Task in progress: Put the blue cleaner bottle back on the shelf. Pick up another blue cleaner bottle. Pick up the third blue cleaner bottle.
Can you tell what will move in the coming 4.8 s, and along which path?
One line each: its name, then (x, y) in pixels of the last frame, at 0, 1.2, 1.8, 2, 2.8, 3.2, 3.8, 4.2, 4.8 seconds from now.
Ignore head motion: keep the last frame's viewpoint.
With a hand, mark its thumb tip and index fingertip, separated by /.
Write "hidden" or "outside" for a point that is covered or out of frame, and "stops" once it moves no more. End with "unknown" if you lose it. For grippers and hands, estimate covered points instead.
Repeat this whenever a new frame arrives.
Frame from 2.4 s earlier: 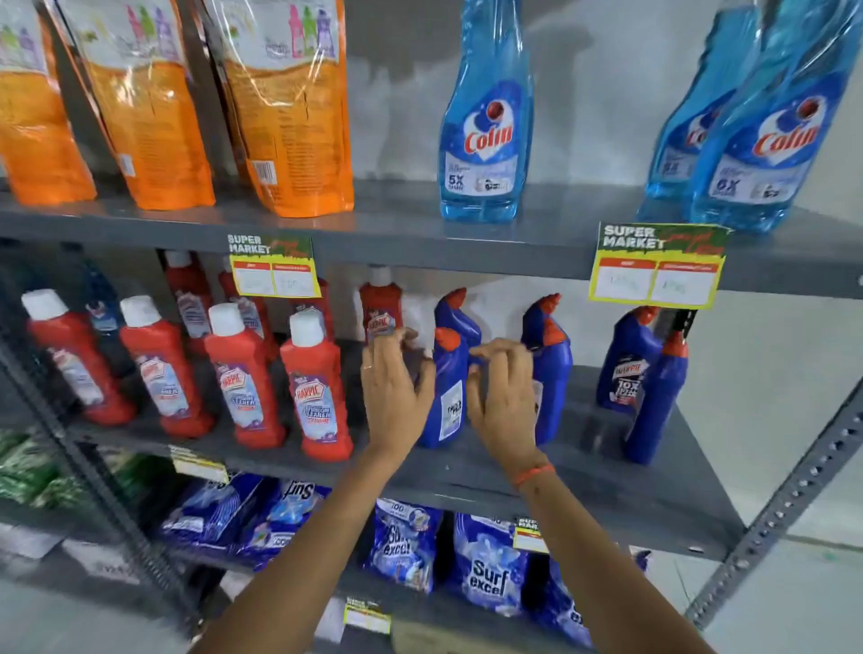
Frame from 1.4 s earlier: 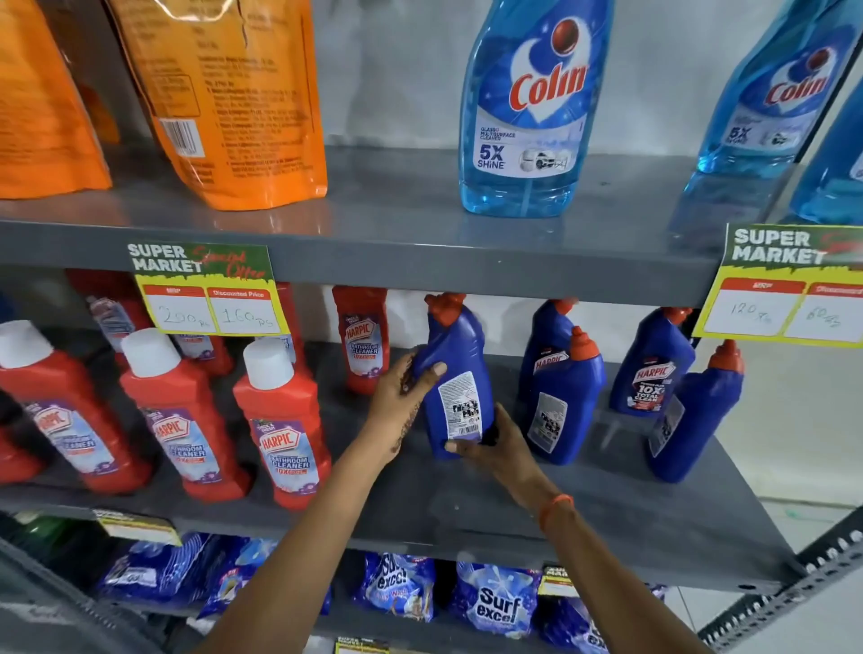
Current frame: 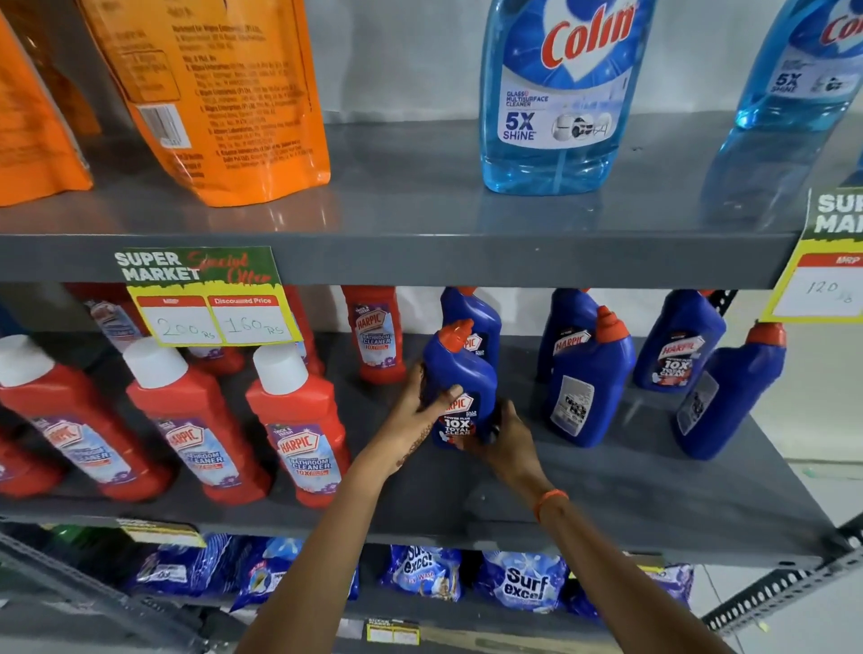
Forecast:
blue Harpic bottle with orange cap: (589, 383) (594, 385) (612, 380) (593, 385) stops
blue Harpic bottle with orange cap: (728, 394) (728, 394) (728, 394) (728, 394) (728, 394) (732, 389) (754, 375) (759, 365) (727, 380)
left hand: (459, 390)/(439, 355) (611, 371)/(589, 348) (590, 383)/(597, 359) (587, 394)/(580, 360) (638, 398)/(558, 339) (756, 408)/(717, 358) (756, 390)/(747, 340) (793, 346)/(742, 346) (736, 389)/(700, 364)
right hand: (457, 441)/(482, 409) (594, 443)/(598, 406) (617, 437)/(606, 412) (611, 428)/(599, 395) (676, 415)/(674, 395) (687, 436)/(734, 412) (715, 430)/(730, 410) (702, 422)/(768, 383) (715, 418)/(727, 389)

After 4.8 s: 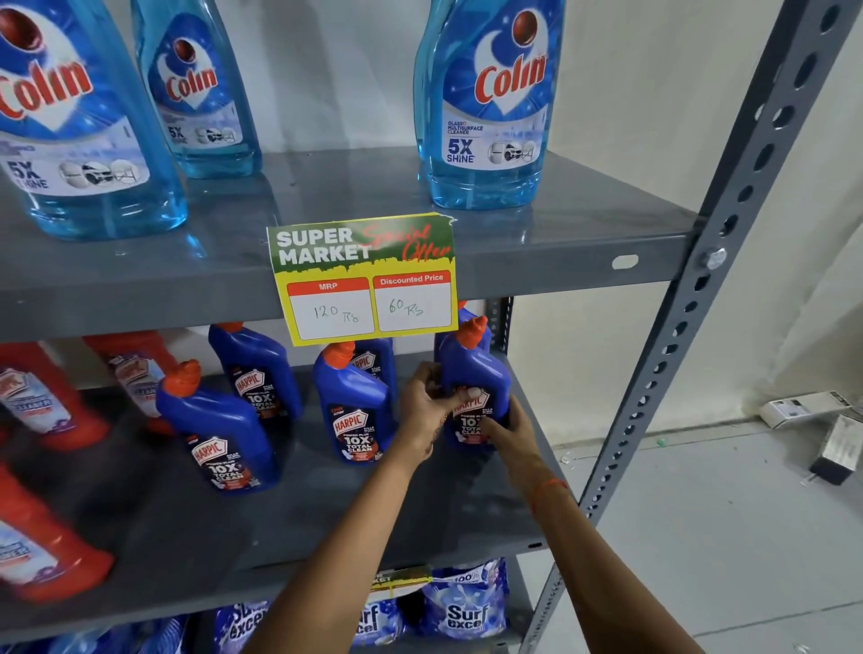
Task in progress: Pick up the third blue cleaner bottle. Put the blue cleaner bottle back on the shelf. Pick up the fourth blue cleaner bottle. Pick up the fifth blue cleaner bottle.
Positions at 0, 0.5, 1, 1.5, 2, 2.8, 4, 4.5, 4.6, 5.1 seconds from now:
blue Harpic bottle with orange cap: (217, 432) (217, 432) (217, 432) (217, 432) (217, 432) (217, 432) (220, 429) (235, 448) (233, 467) (228, 484)
blue Harpic bottle with orange cap: (353, 406) (353, 406) (353, 406) (353, 406) (353, 406) (361, 462) (363, 476) stops
blue Harpic bottle with orange cap: (473, 386) (471, 391) (494, 438) (500, 452) stops
left hand: (478, 393)/(453, 374) (459, 437)/(452, 414) (481, 493)/(468, 471) (489, 510)/(472, 484) (341, 483)/(335, 466) (347, 513)/(337, 487) (211, 487)/(165, 458) (217, 510)/(212, 486) (212, 531)/(206, 508) (206, 550)/(200, 524)
right hand: (477, 421)/(482, 393) (491, 433)/(482, 407) (530, 491)/(506, 462) (527, 508)/(519, 475) (387, 513)/(400, 485) (388, 509)/(393, 487) (229, 483)/(247, 455) (236, 490)/(256, 476) (234, 513)/(252, 496) (230, 531)/(249, 510)

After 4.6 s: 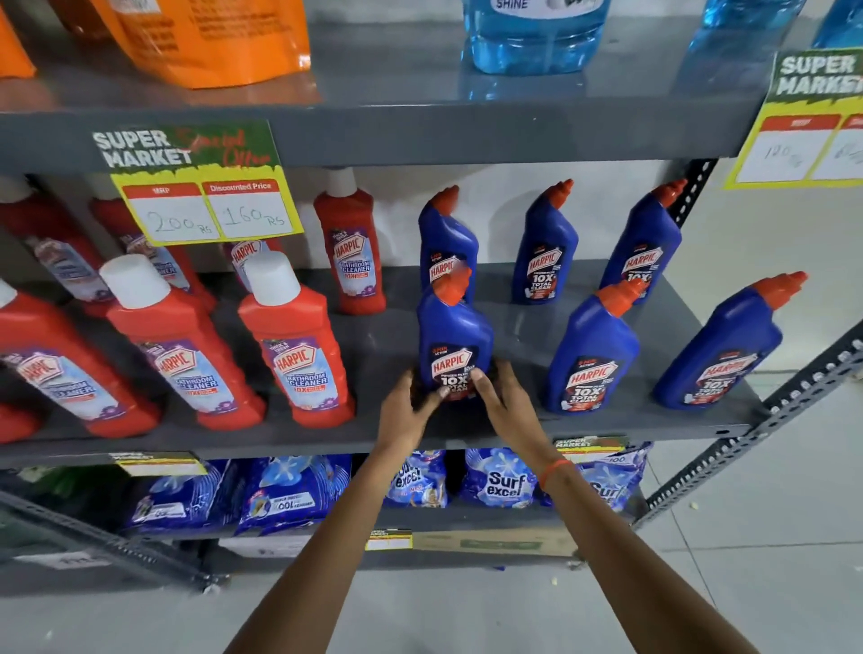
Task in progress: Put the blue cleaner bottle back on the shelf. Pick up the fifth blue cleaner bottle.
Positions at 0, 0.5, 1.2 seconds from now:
left hand: (445, 388)/(427, 372) (448, 401)/(430, 382) (463, 417)/(435, 404)
right hand: (475, 372)/(475, 364) (479, 385)/(479, 373) (484, 396)/(502, 380)

